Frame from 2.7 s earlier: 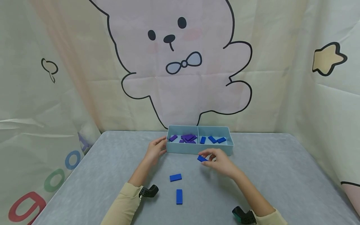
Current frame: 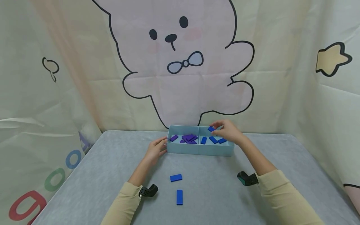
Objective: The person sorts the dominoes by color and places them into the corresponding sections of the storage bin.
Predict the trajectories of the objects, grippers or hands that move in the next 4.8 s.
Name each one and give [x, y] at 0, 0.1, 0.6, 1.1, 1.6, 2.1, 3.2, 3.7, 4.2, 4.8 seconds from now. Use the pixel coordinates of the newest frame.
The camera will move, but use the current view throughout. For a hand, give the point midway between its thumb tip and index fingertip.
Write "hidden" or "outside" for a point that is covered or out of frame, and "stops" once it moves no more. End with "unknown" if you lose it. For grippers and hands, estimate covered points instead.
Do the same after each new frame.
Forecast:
blue domino: [212, 129] [211, 129] [212, 125] [210, 123] [210, 120] [214, 119] [206, 139] stops
right hand: [213, 130] [213, 130] [214, 126] [213, 123] [213, 120] [216, 120] [214, 124] [206, 129] [200, 135] [192, 147]

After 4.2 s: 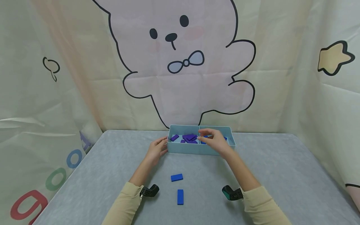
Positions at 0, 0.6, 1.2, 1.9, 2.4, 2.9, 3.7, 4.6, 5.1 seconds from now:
blue domino: [177, 178] [177, 178] [177, 178] [177, 178] [177, 178] [177, 178] [178, 175] [182, 169] [185, 167]
right hand: [201, 135] [192, 147] [181, 160] [177, 172] [176, 178] [177, 179] [177, 177] [182, 172] [185, 169]

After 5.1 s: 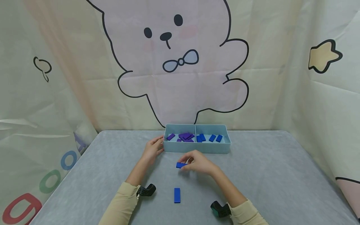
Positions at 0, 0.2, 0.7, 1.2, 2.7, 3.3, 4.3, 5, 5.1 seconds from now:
blue domino: [182, 166] [183, 164] [185, 160] [191, 155] [205, 141] [207, 135] [210, 127] [210, 123] [210, 123]
right hand: [182, 168] [183, 167] [186, 162] [192, 156] [206, 142] [209, 136] [212, 129] [213, 124] [213, 123]

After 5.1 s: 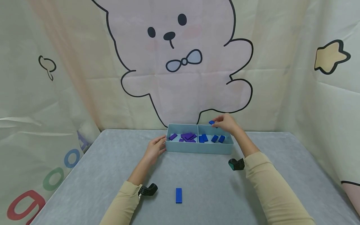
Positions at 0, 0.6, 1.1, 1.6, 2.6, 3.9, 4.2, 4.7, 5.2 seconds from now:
blue domino: [213, 123] [213, 121] [210, 137] stops
right hand: [216, 124] [216, 121] [216, 122] [214, 129] [203, 144] [181, 180] [179, 188] [181, 196] [181, 196]

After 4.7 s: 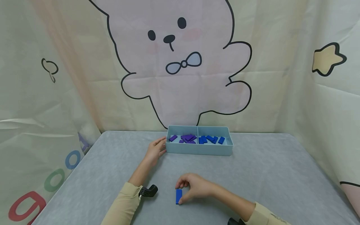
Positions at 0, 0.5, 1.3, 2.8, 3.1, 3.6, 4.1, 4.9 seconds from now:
blue domino: [179, 196] [180, 195] [179, 190] [183, 179] [185, 176] [188, 170] [190, 163] [195, 153]
right hand: [180, 197] [181, 197] [180, 192] [185, 180] [186, 177] [189, 172] [192, 165] [196, 154]

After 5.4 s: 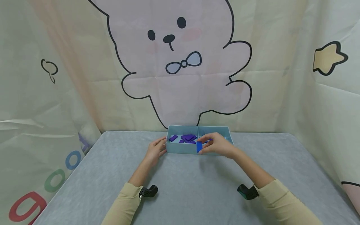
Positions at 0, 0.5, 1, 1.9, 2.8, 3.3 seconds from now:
blue domino: [199, 147] [202, 141] [206, 135] [218, 127] [218, 140] [218, 140]
right hand: [201, 148] [204, 141] [208, 135] [220, 127] [226, 123] [229, 125]

